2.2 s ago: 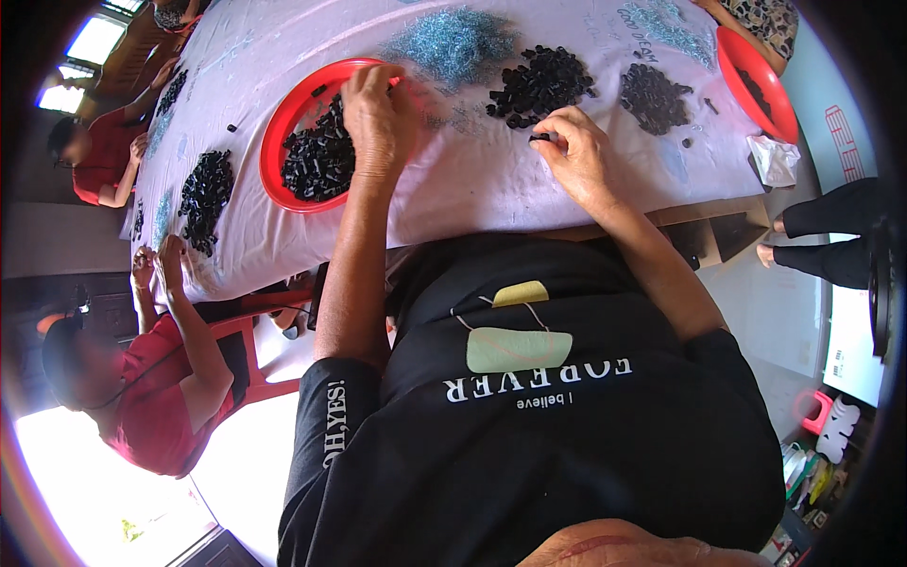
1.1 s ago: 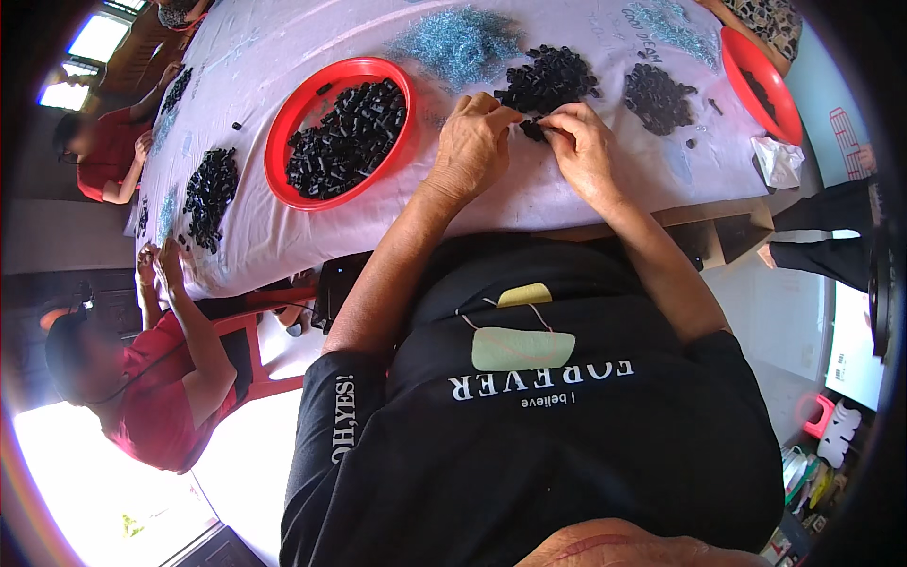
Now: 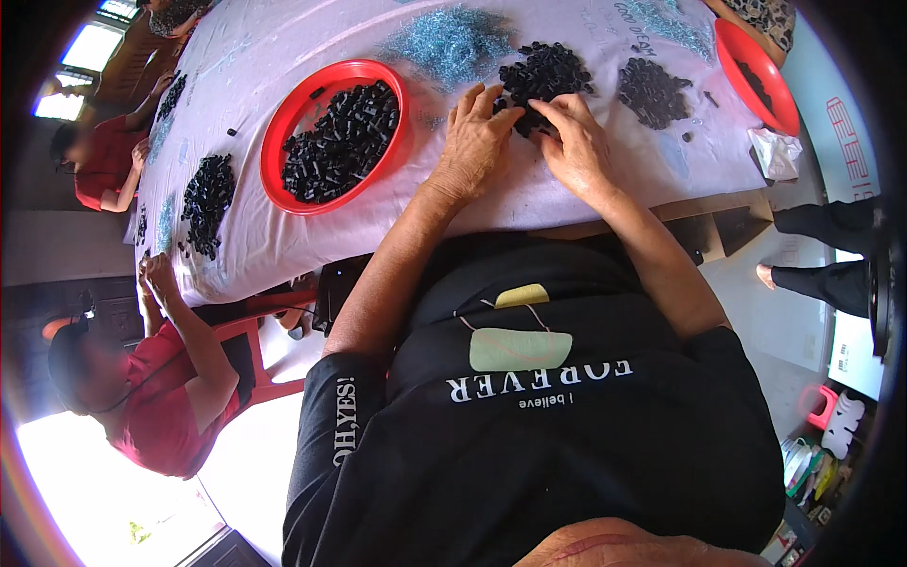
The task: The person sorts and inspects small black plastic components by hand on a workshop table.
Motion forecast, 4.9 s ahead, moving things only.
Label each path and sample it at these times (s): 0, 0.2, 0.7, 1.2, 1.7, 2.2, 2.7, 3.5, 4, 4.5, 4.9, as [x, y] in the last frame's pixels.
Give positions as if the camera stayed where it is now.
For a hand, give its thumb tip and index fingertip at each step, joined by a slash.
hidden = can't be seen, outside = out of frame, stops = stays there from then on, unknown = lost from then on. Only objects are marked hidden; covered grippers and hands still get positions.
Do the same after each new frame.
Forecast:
left hand: [501, 130]/[519, 107] [493, 124]/[509, 102] [476, 120]/[492, 94] [486, 122]/[504, 98] [491, 127]/[510, 104] [494, 130]/[512, 106] [490, 127]/[502, 107] [483, 117]/[496, 104] [494, 128]/[517, 106] [482, 123]/[495, 113] [483, 123]/[493, 120]
right hand: [540, 137]/[537, 102] [538, 137]/[536, 108] [536, 139]/[530, 102] [538, 136]/[540, 119] [538, 139]/[534, 98] [536, 137]/[534, 101] [536, 133]/[542, 111] [553, 121]/[549, 105] [547, 121]/[544, 100] [551, 116]/[550, 106] [535, 132]/[537, 120]

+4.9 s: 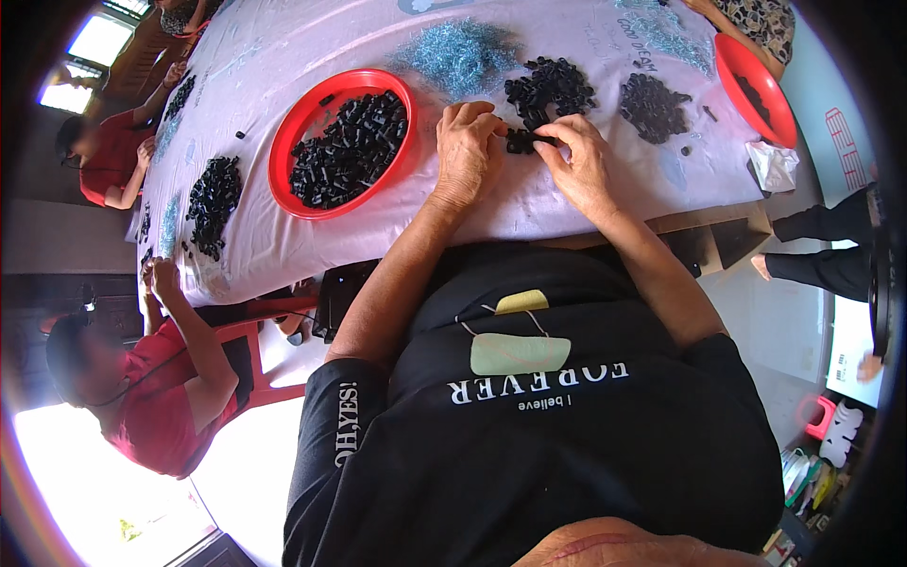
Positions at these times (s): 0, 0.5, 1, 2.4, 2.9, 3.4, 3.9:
right hand: [539, 145]/[541, 133] [536, 149]/[537, 132] [541, 147]/[545, 133] [547, 138]/[553, 107] [538, 146]/[540, 141] [535, 154]/[531, 140] [543, 148]/[541, 134]

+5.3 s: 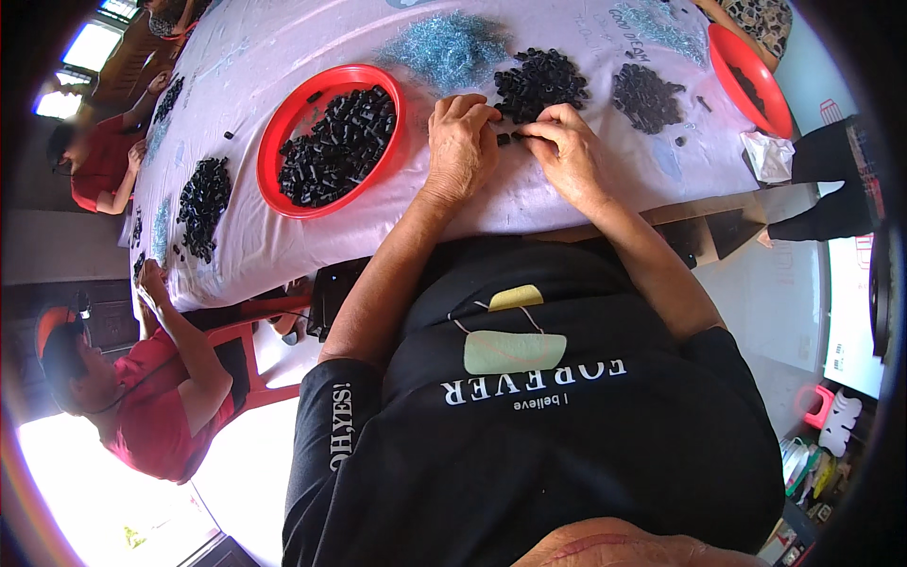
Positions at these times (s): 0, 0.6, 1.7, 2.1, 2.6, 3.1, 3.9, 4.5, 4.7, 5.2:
small black plastic cap: hidden hidden [540, 135] [535, 126] [528, 125] [524, 124] [530, 125] [539, 118] stops
left hand: [483, 126]/[495, 116] [484, 123]/[489, 114] [495, 134]/[494, 122] [493, 124]/[497, 113] [501, 129]/[510, 116] [509, 130]/[513, 118] [514, 134]/[516, 121] [515, 139]/[522, 126] [507, 131]/[513, 123] [462, 112]/[469, 102]
right hand: [532, 142]/[527, 129] [533, 141]/[532, 130] [539, 139]/[538, 131] [543, 137]/[538, 121] [532, 135]/[529, 117] [532, 132]/[533, 121] [534, 122]/[543, 122] [535, 126]/[540, 112] stops

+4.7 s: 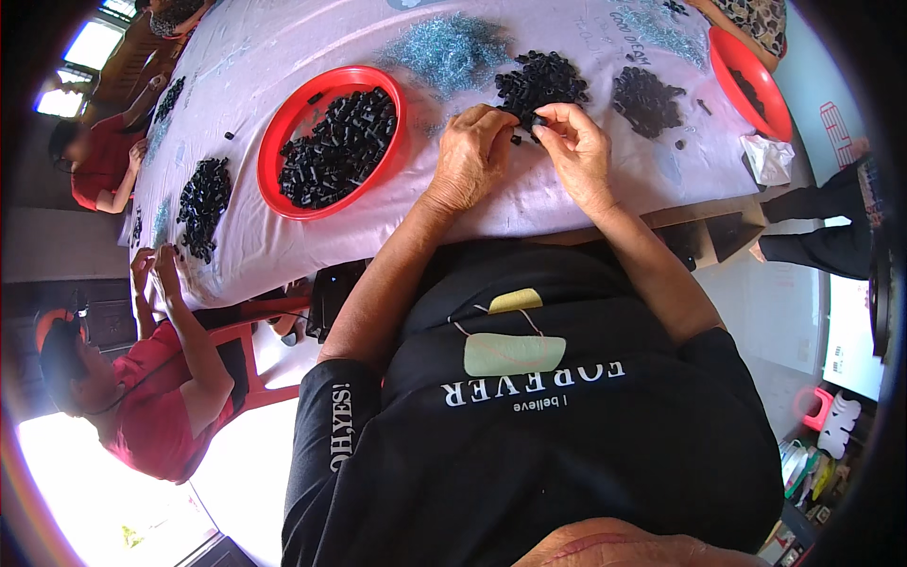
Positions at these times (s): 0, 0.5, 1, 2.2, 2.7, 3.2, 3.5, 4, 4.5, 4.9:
tiny clear blue component: hidden hidden [466, 126] [510, 124] [511, 123] [514, 123] [514, 123] [516, 125] hidden hidden
left hand: [507, 134]/[513, 126] [462, 115]/[469, 104] [463, 130]/[469, 124] [501, 128]/[503, 116] [500, 124]/[503, 115] [504, 125]/[505, 114] [504, 126]/[506, 115] [508, 130]/[511, 117] [509, 131]/[507, 125] [519, 131]/[524, 125]
right hand: [535, 128]/[538, 112] [537, 123]/[537, 113] [538, 122]/[540, 113] [533, 129]/[532, 122] stops

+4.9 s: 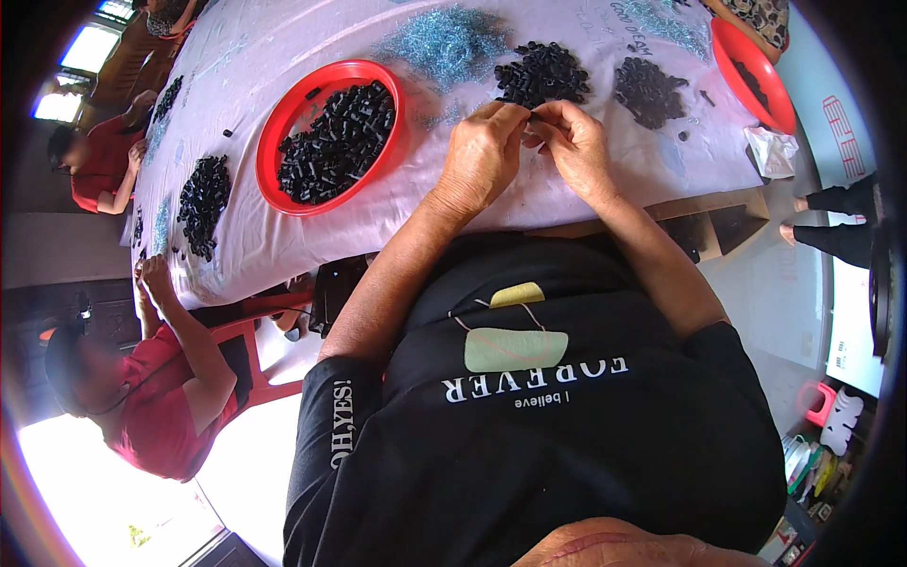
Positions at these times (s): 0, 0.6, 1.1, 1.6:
left hand: [519, 123]/[525, 117] [512, 137]/[517, 127] [504, 139]/[513, 131] [501, 126]/[503, 120]

